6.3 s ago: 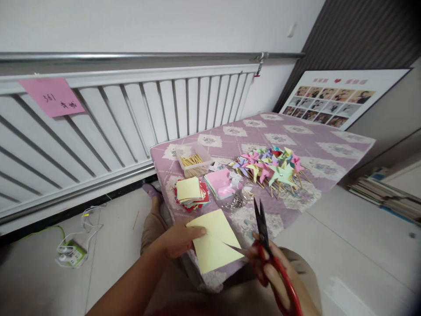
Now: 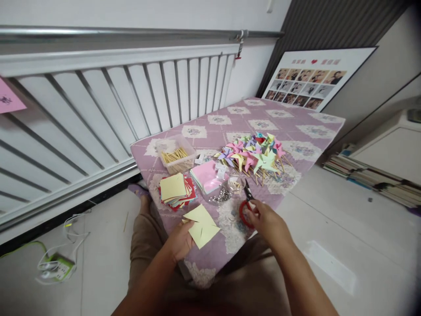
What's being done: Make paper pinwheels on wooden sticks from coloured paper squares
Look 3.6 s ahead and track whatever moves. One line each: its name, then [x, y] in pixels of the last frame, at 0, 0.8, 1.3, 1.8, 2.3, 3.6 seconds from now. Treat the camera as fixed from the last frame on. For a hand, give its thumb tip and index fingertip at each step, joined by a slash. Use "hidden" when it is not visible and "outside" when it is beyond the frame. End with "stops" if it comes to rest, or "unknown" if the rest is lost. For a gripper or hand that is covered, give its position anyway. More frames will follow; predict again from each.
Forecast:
right hand: [246, 211]/[247, 206] [205, 238]/[202, 229] [204, 235]/[201, 230] [204, 234]/[204, 228] [203, 235]/[204, 228] [204, 228]/[203, 237]

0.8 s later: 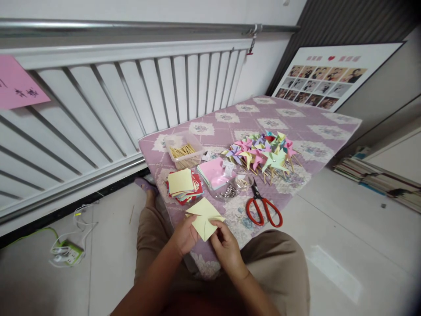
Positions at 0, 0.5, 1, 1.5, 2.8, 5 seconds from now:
left hand: [198, 214]/[204, 209] [206, 214]/[207, 210] [206, 214]/[206, 210] [208, 216]/[207, 211] [208, 216]/[209, 213] [204, 223]/[205, 221]
right hand: [212, 232]/[209, 223] [212, 229]/[209, 225] [212, 228]/[212, 223] [211, 229]/[212, 222] [212, 222]/[210, 231] [208, 221]/[205, 215]

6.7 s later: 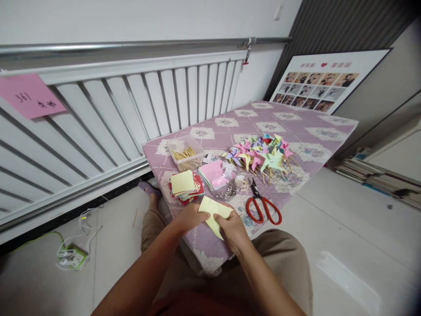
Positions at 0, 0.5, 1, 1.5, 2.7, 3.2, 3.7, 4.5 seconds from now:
pale yellow paper square with diagonal cuts: [214, 215] [215, 210] [213, 210] [208, 204] [209, 203] [211, 205] [211, 205] [220, 206]
right hand: [213, 214]/[217, 205] [216, 209]/[220, 202] [214, 208]/[217, 201] [228, 207]/[230, 204] [218, 212]/[218, 218] [219, 209]/[219, 217] [217, 210]/[218, 218] [219, 207]/[214, 202]

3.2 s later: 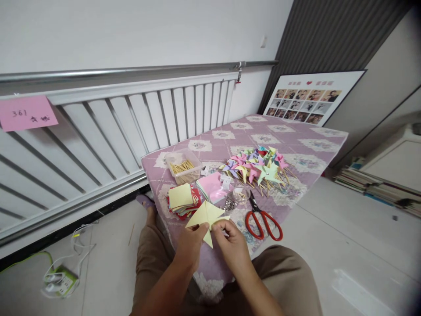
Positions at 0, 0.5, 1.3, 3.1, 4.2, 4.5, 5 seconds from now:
pale yellow paper square with diagonal cuts: [207, 220] [208, 220] [216, 222] [209, 217] [205, 219] [208, 219] [210, 220]
right hand: [215, 225]/[216, 233] [213, 226]/[214, 235] [215, 223]/[210, 217] [210, 220]/[210, 216] [214, 232]/[211, 235] [214, 227]/[214, 236] [215, 227]/[215, 238]

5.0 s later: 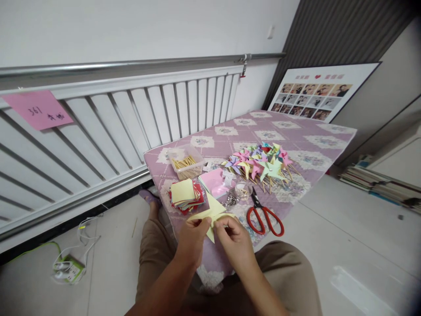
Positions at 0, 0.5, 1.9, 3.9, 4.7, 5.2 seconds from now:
pale yellow paper square with diagonal cuts: [212, 214] [208, 216] [215, 227] [212, 224] [213, 233] [205, 249]
left hand: [212, 217]/[214, 219] [207, 214]/[209, 217] [210, 226]/[207, 236] [211, 226]/[214, 224] [208, 236]/[209, 237] [204, 251]/[205, 254]
right hand: [217, 222]/[217, 232] [239, 220]/[238, 220] [219, 226]/[223, 235] [212, 224]/[218, 193] [213, 241]/[217, 203] [204, 254]/[206, 221]

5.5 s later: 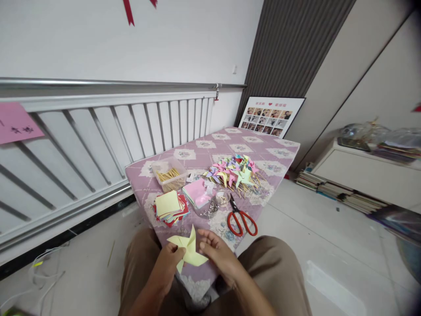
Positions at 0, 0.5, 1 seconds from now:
pale yellow paper square with diagonal cuts: [188, 249] [193, 227] [192, 225]
left hand: [188, 249]/[190, 250] [192, 225]/[192, 228] [191, 223]/[192, 226]
right hand: [199, 242]/[197, 232] [212, 198]/[210, 201] unknown

